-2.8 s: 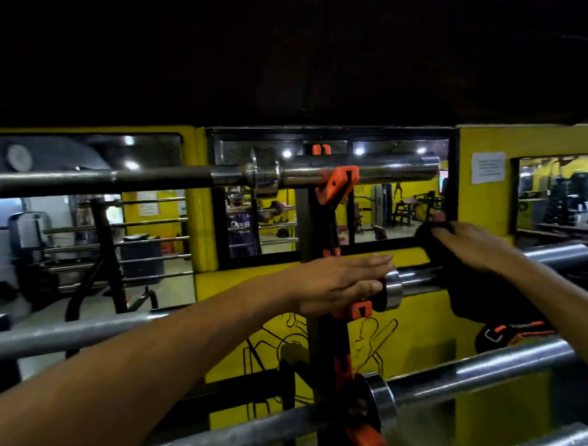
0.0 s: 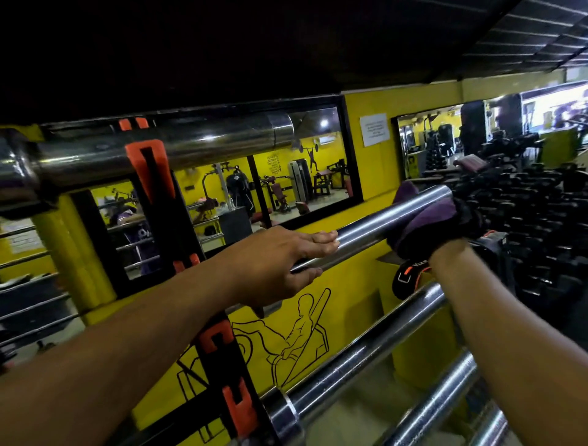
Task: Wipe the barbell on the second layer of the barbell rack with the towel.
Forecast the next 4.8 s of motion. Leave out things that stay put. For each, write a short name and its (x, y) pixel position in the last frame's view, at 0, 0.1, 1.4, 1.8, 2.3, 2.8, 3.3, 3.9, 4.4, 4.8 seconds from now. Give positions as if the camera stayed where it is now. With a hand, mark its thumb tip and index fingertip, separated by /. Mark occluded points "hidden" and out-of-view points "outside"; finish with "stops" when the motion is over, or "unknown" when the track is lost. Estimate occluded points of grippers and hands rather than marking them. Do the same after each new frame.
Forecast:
purple and black towel: hidden hidden hidden hidden (293, 342) (304, 389) (264, 346) (281, 380) (288, 283) (285, 287)
left hand: (324, 266)/(347, 235) (325, 269)/(347, 233) (235, 334)/(257, 264) (232, 333)/(255, 262) (232, 331)/(255, 263) (194, 353)/(221, 269) (157, 382)/(190, 298) (144, 381)/(176, 302) (132, 358)/(167, 300) (131, 361)/(166, 301)

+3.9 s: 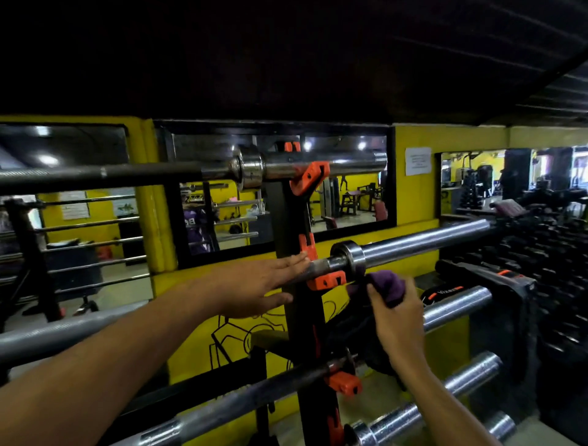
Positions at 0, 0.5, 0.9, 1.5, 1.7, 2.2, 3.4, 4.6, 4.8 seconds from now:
purple and black towel: (366, 317) (365, 265) (364, 267) (365, 306) (357, 300) (356, 321) (367, 327) (247, 318) (242, 315)
left hand: (291, 297)/(313, 256) (283, 284)/(305, 254) (283, 285)/(306, 254) (283, 285)/(308, 256) (284, 282)/(308, 255) (284, 284)/(309, 255) (246, 288)/(263, 253) (249, 248)/(258, 239) (221, 263)/(236, 228)
right hand: (374, 282)/(387, 277) (324, 244)/(331, 242) (326, 252)/(331, 245) (361, 297)/(375, 273) (382, 275)/(359, 274) (354, 279)/(348, 282) (364, 274)/(361, 266) (293, 258)/(245, 270) (269, 263)/(275, 254)

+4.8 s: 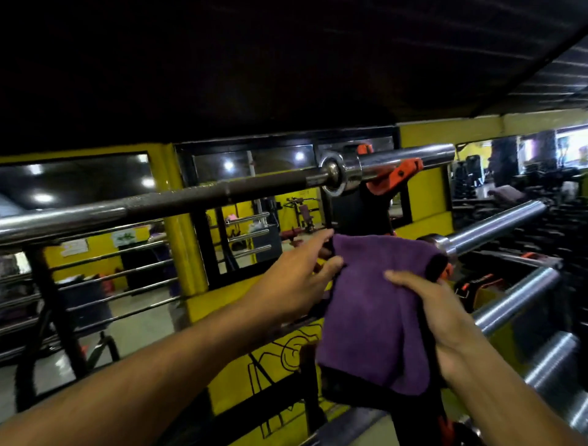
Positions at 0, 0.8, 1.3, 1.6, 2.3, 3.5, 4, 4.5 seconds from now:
purple and black towel: (377, 317) (372, 246) (334, 289) (366, 258) (374, 260) (376, 301) (361, 308) (344, 316)
left hand: (344, 267)/(344, 231) (272, 369)/(305, 308) (271, 367)/(304, 311) (258, 372)/(294, 312) (240, 378)/(280, 318) (240, 382)/(280, 316) (237, 381)/(278, 318) (234, 386)/(277, 323)
right hand: (399, 261)/(392, 253) (365, 260)/(385, 236) (330, 297)/(330, 278) (364, 255)/(379, 251) (374, 256)/(386, 253) (424, 288)/(400, 282) unknown

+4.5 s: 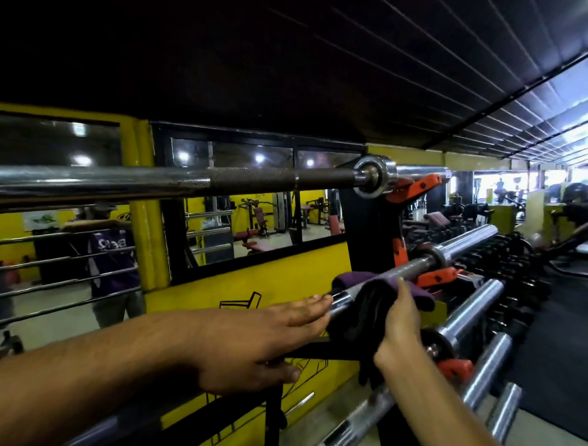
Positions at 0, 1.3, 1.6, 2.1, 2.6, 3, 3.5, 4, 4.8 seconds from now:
purple and black towel: (372, 308) (329, 298) (342, 311) (327, 360) (391, 281) (289, 328) (148, 410) (297, 351) (242, 382)
left hand: (302, 368)/(339, 309) (215, 384)/(270, 332) (210, 381)/(262, 332) (208, 385)/(259, 333) (214, 386)/(229, 304) outside outside outside outside
right hand: (390, 278)/(365, 286) (326, 305)/(332, 286) (334, 328)/(342, 304) (362, 314)/(341, 318) (350, 310)/(375, 259) (314, 352)/(282, 308) (170, 432)/(87, 382) (316, 366)/(283, 343) (254, 402)/(209, 369)

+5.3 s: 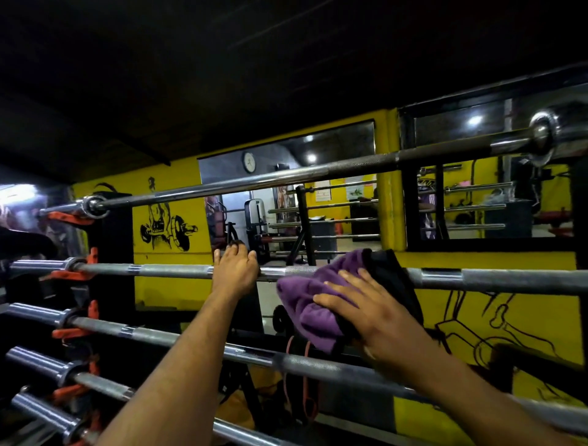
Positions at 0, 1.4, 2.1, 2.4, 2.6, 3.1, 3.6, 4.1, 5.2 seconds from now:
purple and black towel: (335, 299) (333, 302) (298, 307) (295, 304) (269, 314) (243, 264) (228, 265) (207, 269) hidden
left hand: (250, 251)/(246, 253) (221, 254)/(212, 242) (221, 254)/(213, 241) (223, 255)/(216, 244) (208, 253)/(200, 249) (181, 255)/(191, 247) (186, 256)/(191, 247) stops
right hand: (339, 339)/(316, 302) (362, 278)/(347, 290) (311, 291)/(301, 305) (304, 283)/(299, 292) (272, 291)/(266, 306) (240, 278)/(243, 253) (231, 274)/(238, 255) (192, 287)/(200, 262) unknown

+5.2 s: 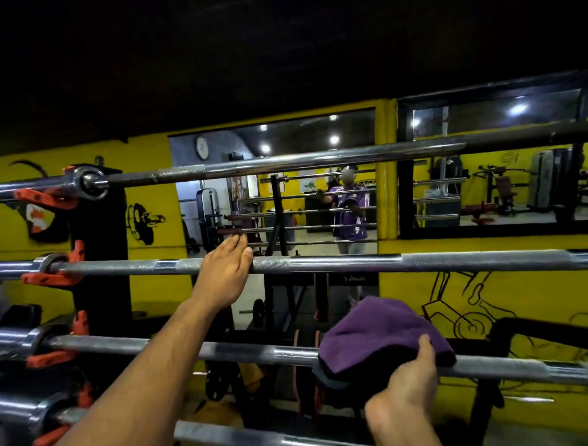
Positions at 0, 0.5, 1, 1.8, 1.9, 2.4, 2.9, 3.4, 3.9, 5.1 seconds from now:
purple and black towel: hidden hidden (354, 281) (347, 314) (360, 320) (268, 273) (213, 270) (225, 263) (181, 271) (233, 272)

